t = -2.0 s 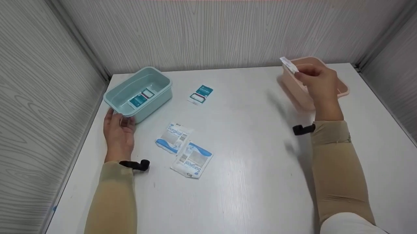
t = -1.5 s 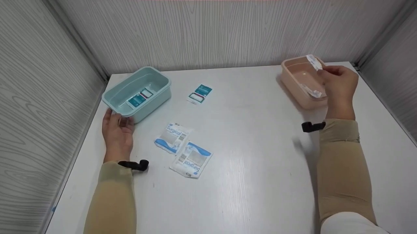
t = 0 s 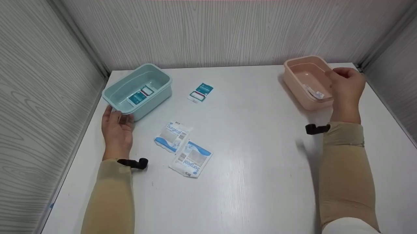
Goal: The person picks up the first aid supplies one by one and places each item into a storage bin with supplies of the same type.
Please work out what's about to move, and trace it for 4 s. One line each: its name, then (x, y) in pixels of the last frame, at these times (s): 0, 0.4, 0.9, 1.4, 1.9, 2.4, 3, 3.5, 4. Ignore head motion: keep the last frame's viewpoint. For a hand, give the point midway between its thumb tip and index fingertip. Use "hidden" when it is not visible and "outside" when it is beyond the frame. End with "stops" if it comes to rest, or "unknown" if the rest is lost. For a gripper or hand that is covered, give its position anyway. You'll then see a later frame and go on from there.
pink plastic bin: (313, 83) (313, 83) (313, 83) (313, 81) (314, 82) (323, 91) (328, 104) stops
left hand: (116, 103) (116, 102) (119, 100) (122, 100) (123, 101) (133, 110) (163, 129) (168, 132) (165, 135)
right hand: (325, 69) (347, 74) (342, 87) (338, 86) (333, 87) (345, 100) (354, 109) stops

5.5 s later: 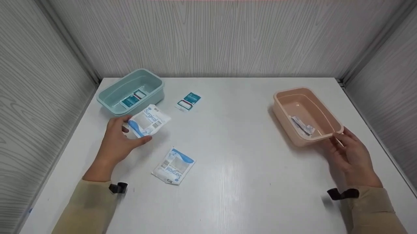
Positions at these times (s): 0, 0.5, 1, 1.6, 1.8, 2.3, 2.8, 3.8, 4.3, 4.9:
white and blue surgical packet: (148, 122) (137, 109) (127, 89) (121, 88) (126, 92) (129, 102) stops
left hand: (139, 123) (127, 111) (116, 90) (111, 88) (110, 87) (116, 89) (124, 102) (152, 148) (164, 157) (170, 161)

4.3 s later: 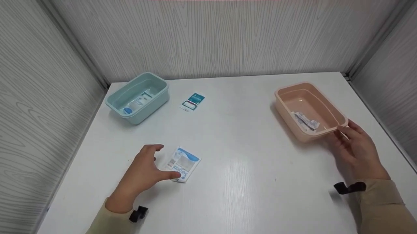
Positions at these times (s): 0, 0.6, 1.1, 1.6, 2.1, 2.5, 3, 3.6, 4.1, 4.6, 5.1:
white and blue surgical packet: (181, 164) (181, 164) (182, 164) (182, 165) (180, 162) (180, 159) (172, 144) (161, 121) (148, 110) (133, 94) (129, 89)
left hand: (170, 156) (176, 160) (180, 159) (180, 161) (179, 160) (178, 156) (171, 143) (159, 120) (146, 109) (132, 94) (127, 89)

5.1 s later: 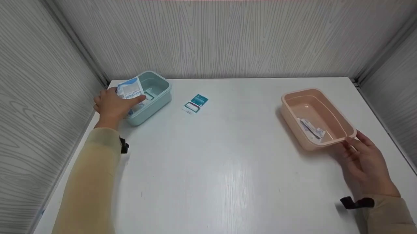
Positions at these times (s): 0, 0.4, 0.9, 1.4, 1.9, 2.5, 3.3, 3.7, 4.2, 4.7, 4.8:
white and blue surgical packet: (130, 90) (138, 104) stops
left hand: (128, 89) (128, 89) (140, 89) (156, 91) (179, 97) (185, 101) (187, 104) (187, 106) (189, 107) (186, 110) (185, 111)

